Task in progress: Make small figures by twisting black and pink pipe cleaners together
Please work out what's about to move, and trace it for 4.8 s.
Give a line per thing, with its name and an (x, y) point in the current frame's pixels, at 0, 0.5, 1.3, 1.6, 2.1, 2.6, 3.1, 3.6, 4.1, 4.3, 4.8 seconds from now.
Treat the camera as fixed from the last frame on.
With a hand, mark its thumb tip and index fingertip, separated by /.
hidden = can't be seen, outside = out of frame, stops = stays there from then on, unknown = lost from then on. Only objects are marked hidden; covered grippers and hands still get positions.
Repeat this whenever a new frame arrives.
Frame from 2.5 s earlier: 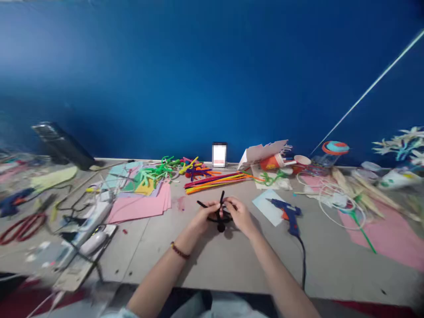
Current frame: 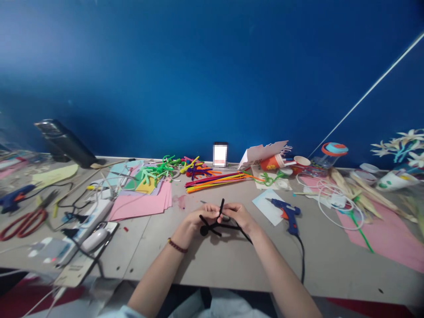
black pipe cleaner figure: (216, 223) (222, 211) (221, 217) (222, 222) (223, 212) (224, 213) (223, 212) (218, 215) (221, 212) (223, 212) (224, 213)
left hand: (220, 215)/(220, 219) (210, 194)/(208, 189) (224, 205)/(223, 212) (224, 207)/(225, 212) (218, 202)/(213, 192) (220, 204)/(222, 204) (218, 202)/(220, 202) (222, 206)/(221, 211) (209, 193)/(216, 196) (219, 203)/(216, 196) (219, 203)/(222, 202)
right hand: (221, 211)/(220, 214) (230, 197)/(230, 197) (224, 203)/(221, 202) (225, 204)/(223, 206) (228, 197)/(228, 199) (225, 201)/(225, 204) (224, 201)/(222, 202) (223, 203)/(220, 202) (227, 198)/(228, 200) (229, 197)/(229, 201) (225, 201)/(224, 204)

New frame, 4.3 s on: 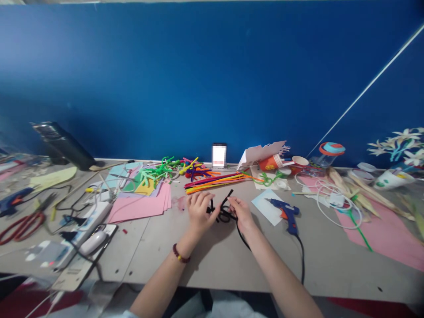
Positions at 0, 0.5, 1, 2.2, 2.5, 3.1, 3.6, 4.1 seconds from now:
left hand: (218, 203)/(216, 197) (218, 204)/(221, 203) (222, 206)/(222, 211) (220, 205)/(223, 210) (222, 204)/(223, 214) (206, 194)/(216, 198) (221, 206)/(223, 203) (217, 203)/(221, 205)

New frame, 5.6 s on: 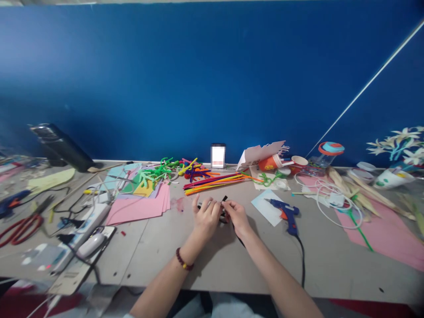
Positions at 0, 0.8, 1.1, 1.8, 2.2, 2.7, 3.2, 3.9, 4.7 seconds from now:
black pipe cleaner figure: (223, 214) (214, 223) (218, 216) (223, 215) (215, 221) (221, 211) (222, 215) (216, 221) (224, 214)
left hand: (219, 206)/(221, 205) (221, 209)/(220, 221) (211, 196)/(219, 204) (218, 205)/(221, 207) (221, 210)/(219, 217) (204, 200)/(203, 192) (216, 204)/(221, 204) (220, 206)/(222, 213) (219, 208)/(222, 209)
right hand: (223, 202)/(223, 208) (222, 205)/(223, 210) (225, 201)/(229, 206) (223, 202)/(225, 206) (222, 204)/(224, 210) (231, 197)/(233, 205) (223, 201)/(225, 208) stops

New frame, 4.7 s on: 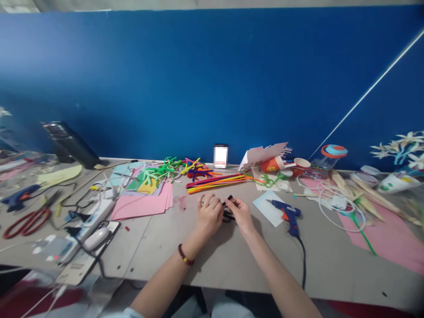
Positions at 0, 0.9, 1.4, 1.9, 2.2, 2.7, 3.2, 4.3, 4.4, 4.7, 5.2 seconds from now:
black pipe cleaner figure: (226, 213) (221, 214) (229, 212) (225, 212) (225, 213) (221, 214) (224, 215) (219, 219) (221, 216) stops
left hand: (221, 207)/(224, 208) (221, 200)/(226, 210) (225, 212)/(228, 207) (220, 206)/(223, 203) (219, 204)/(222, 207) (222, 204)/(222, 216) (222, 204)/(222, 204) (221, 201)/(225, 209) (212, 194)/(221, 203) (224, 208)/(221, 201) (225, 206)/(224, 212)
right hand: (226, 200)/(229, 206) (229, 200)/(233, 207) (234, 196)/(237, 204) (226, 200)/(229, 207) (225, 204)/(224, 205) (225, 204)/(223, 206) (225, 202)/(227, 206) (226, 204)/(229, 207) (228, 201)/(232, 205) (229, 198)/(234, 203) (226, 202)/(227, 205)

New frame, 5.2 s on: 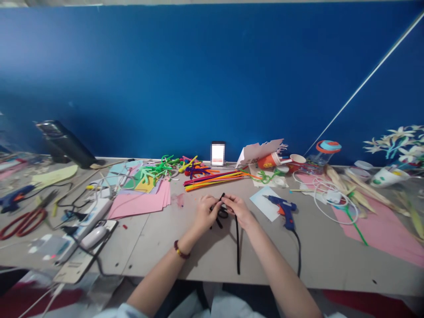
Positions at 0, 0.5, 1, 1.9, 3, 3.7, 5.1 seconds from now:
black pipe cleaner figure: (221, 211) (215, 223) (218, 209) (220, 212) stops
left hand: (221, 202)/(220, 208) (222, 211)/(221, 223) (197, 188)/(204, 188) (221, 202)/(222, 206) (219, 202)/(218, 198) (220, 202)/(221, 208) (218, 203)/(223, 201)

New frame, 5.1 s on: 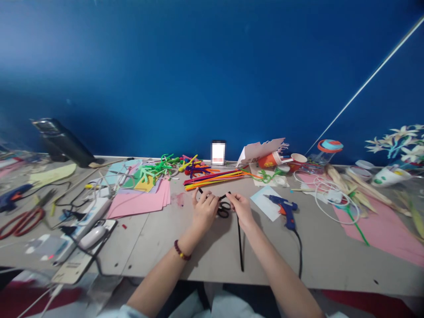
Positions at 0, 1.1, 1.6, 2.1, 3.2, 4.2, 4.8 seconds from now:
left hand: (219, 202)/(223, 201) (216, 194)/(222, 201) (224, 205)/(222, 201) (225, 202)/(225, 212) (222, 203)/(220, 200) (219, 202)/(217, 209) (217, 197)/(217, 195)
right hand: (227, 193)/(232, 202) (228, 193)/(230, 197) (226, 195)/(229, 202) (223, 197)/(223, 198) (229, 192)/(232, 201) (226, 195)/(225, 198) (227, 194)/(231, 202)

